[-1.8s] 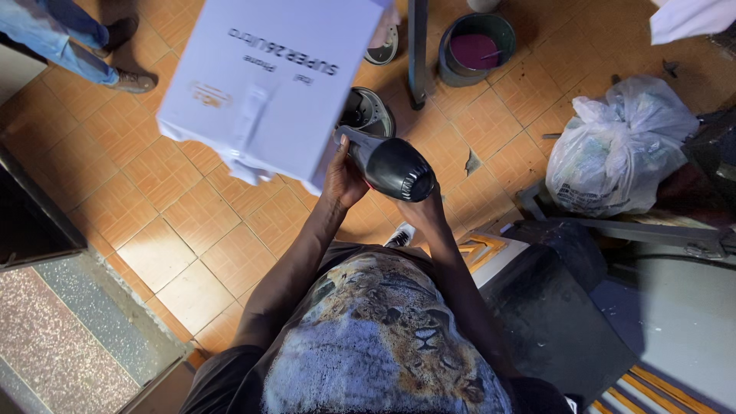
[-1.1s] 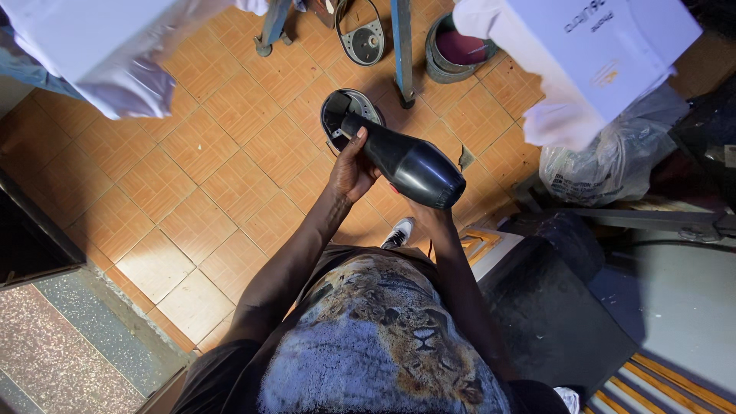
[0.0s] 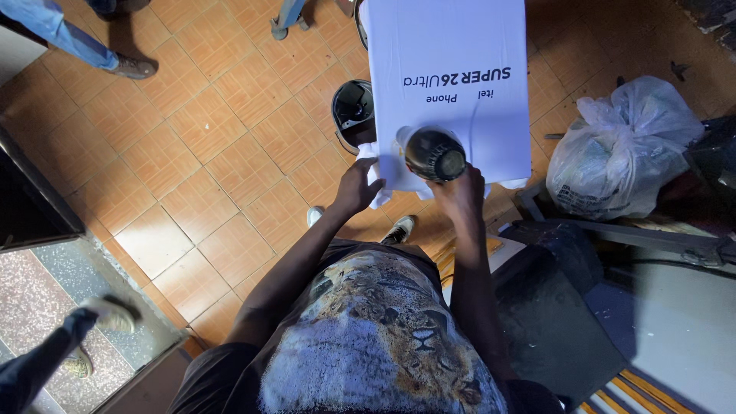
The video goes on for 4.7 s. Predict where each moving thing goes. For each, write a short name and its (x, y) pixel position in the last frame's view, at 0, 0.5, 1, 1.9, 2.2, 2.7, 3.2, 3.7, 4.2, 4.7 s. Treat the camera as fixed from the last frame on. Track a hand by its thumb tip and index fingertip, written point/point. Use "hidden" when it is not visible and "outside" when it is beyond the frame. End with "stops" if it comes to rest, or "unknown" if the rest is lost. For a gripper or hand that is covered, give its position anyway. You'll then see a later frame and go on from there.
black hair dryer: (432, 153) (418, 150) (438, 152) (441, 147) (412, 139) (415, 136) (398, 146) (423, 155) (413, 145) (406, 145)
white printed shirt on a platen: (449, 86) (433, 88) (441, 89) (427, 88) (417, 88) (420, 87) (424, 91) (416, 95) (415, 91) (421, 89)
left hand: (382, 182)/(376, 159) (378, 184)/(376, 167) (376, 182)/(374, 171) (358, 180)/(357, 171) (353, 179)/(352, 170) (359, 180)/(359, 171) (346, 166)/(355, 163) (337, 163)/(344, 156) (344, 165)/(345, 157) (357, 162)/(350, 138)
right hand: (427, 177)/(443, 176) (413, 174)/(432, 171) (437, 178)/(457, 177) (436, 174)/(455, 173) (411, 166)/(426, 164) (416, 164)/(434, 160) (398, 173)/(412, 170) (422, 182)/(440, 179) (416, 174)/(429, 171) (410, 168)/(424, 168)

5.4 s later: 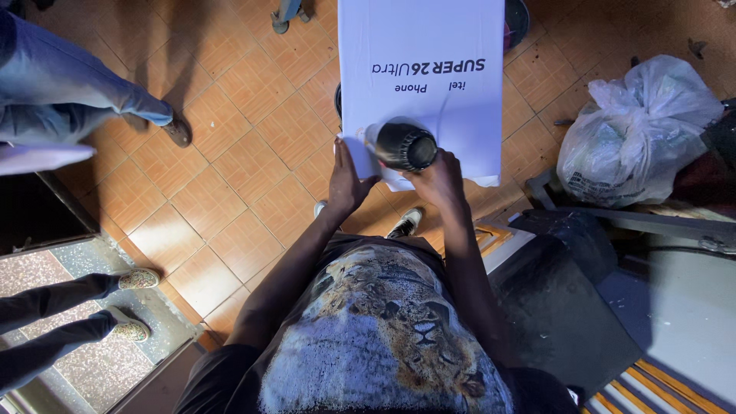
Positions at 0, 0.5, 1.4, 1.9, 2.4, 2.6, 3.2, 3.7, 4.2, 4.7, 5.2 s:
black hair dryer: (401, 145) (414, 132) (394, 148) (410, 136) (401, 137) (411, 146) (397, 142) (408, 137) (395, 151) (423, 164) (447, 161)
white printed shirt on a platen: (421, 78) (397, 78) (396, 77) (392, 79) (395, 81) (393, 81) (388, 79) (349, 77) outside stops
left hand: (381, 179)/(341, 140) (359, 177)/(326, 142) (339, 163)/(332, 150) (333, 161)/(329, 150) (349, 164)/(339, 138) (358, 161)/(349, 136) (354, 158)/(339, 132) (369, 167)/(350, 131) (347, 134)/(368, 141) (375, 134)/(386, 136) (415, 130)/(429, 137)
right hand: (401, 168)/(417, 166) (418, 159)/(434, 155) (400, 171)/(414, 168) (417, 161)/(430, 159) (405, 161)/(419, 160) (409, 172)/(426, 168) (398, 167)/(416, 167) (403, 159)/(419, 160) (377, 182)/(389, 160) (404, 182)/(419, 168) (450, 179)/(465, 172)

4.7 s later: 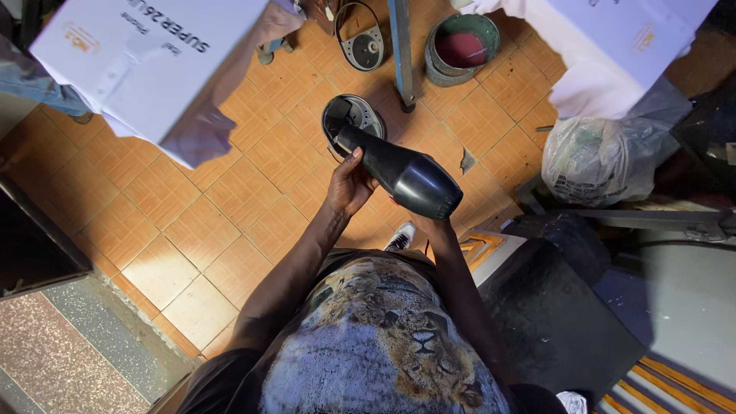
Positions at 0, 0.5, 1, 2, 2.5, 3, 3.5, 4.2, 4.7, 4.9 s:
black hair dryer: (408, 176) (431, 172) (466, 158) (380, 156) (408, 154) (369, 152) (373, 143) (366, 148) (383, 153) (380, 155)
white printed shirt on a platen: (615, 29) (615, 29) (615, 29) (356, 98) (362, 93) (348, 99) (355, 97) (369, 97) stops
left hand: (360, 150)/(370, 152) (398, 144)/(412, 149) (407, 175)/(405, 162) (376, 169)/(369, 131) (358, 167)/(349, 131) (325, 169)/(319, 149) stops
right hand: (392, 194)/(405, 180) (436, 188)/(450, 181) (435, 187)/(450, 183) (381, 182)/(399, 176) (416, 180)/(430, 177) (380, 174)/(391, 173) (385, 168)/(397, 165) (376, 170)/(389, 165) (390, 178)/(402, 175) (388, 180)/(402, 176)

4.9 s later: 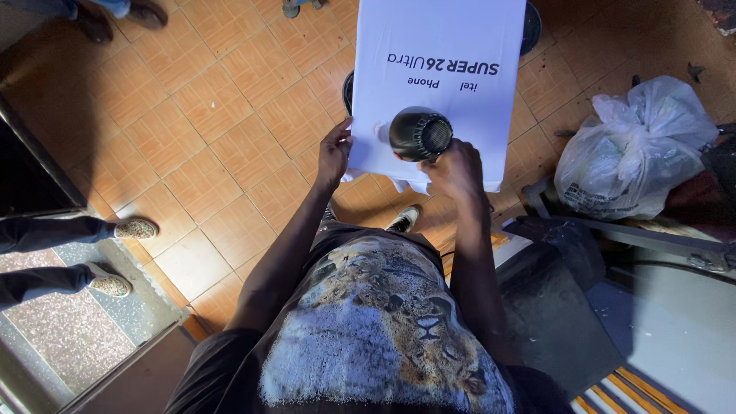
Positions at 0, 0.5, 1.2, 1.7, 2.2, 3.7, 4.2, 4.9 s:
black hair dryer: (419, 135) (416, 141) (412, 119) (407, 130) (424, 129) (402, 136) (397, 121) (431, 124)
left hand: (352, 138)/(350, 118) (350, 136)/(349, 127) (349, 140)/(348, 131) (336, 139)/(335, 131) (332, 142)/(335, 134) (340, 151)/(343, 146) (337, 151)/(339, 143) (339, 140)/(336, 128)
right hand: (422, 162)/(436, 160) (422, 165)/(437, 164) (417, 147)/(428, 147) (412, 157)/(425, 156) (432, 156)/(442, 157) (413, 161)/(422, 161) (404, 147)/(415, 153) (434, 155)/(444, 155)

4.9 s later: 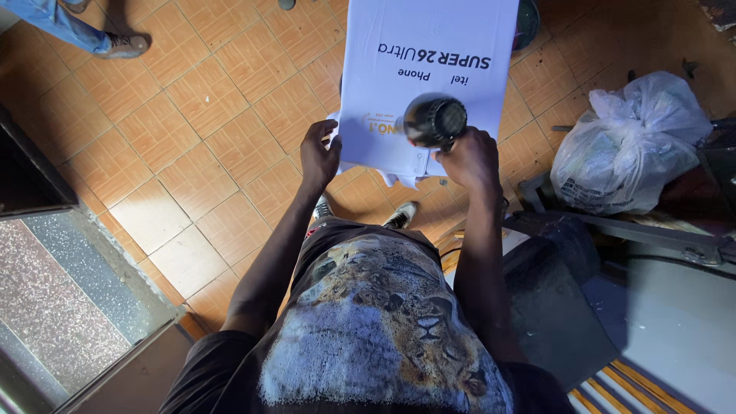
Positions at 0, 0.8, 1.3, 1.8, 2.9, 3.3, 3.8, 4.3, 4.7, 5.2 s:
black hair dryer: (432, 121) (399, 125) (411, 131) (418, 122) (432, 120) (399, 125) (414, 133) (396, 122) (407, 124) (413, 131)
white printed shirt on a platen: (428, 67) (442, 69) (433, 67) (423, 67) (423, 70) (428, 69) (422, 68) (391, 65) (378, 57) outside
left hand: (339, 137)/(336, 124) (362, 151)/(333, 120) (340, 152)/(331, 127) (348, 144)/(332, 116) (404, 167)/(398, 132) (363, 163)/(337, 130) (344, 158)/(334, 142) (335, 155)/(329, 142) (365, 153)/(344, 120) (368, 124)/(381, 130)
right hand: (436, 152)/(445, 152) (406, 154)/(416, 154) (418, 157)/(428, 154) (425, 151)/(435, 150) (434, 151)/(447, 150) (403, 151)/(415, 146) (416, 160)/(430, 157) (401, 150)/(414, 150) (409, 151)/(424, 152) (403, 156)/(417, 145)

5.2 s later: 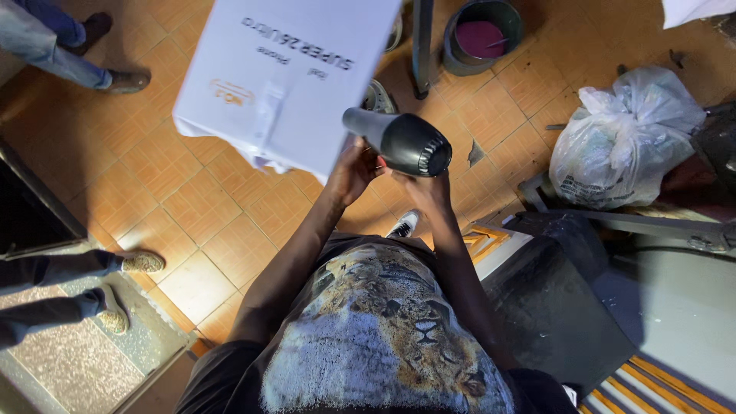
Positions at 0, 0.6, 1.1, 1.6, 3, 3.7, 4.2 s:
black hair dryer: (404, 141) (416, 162) (439, 160) (441, 161) (427, 129) (440, 142) (409, 139)
left hand: (360, 139)/(373, 143) (371, 131)/(387, 137) (401, 128)/(419, 138) (401, 131)/(417, 140) (351, 170)/(348, 147) (360, 169)/(356, 150) (359, 171)/(358, 156)
right hand: (396, 166)/(409, 155) (448, 154)/(446, 154) (462, 175)/(462, 178) (449, 173)/(451, 177) (431, 158)/(447, 154) (444, 169)/(460, 166) (413, 162)/(426, 160)

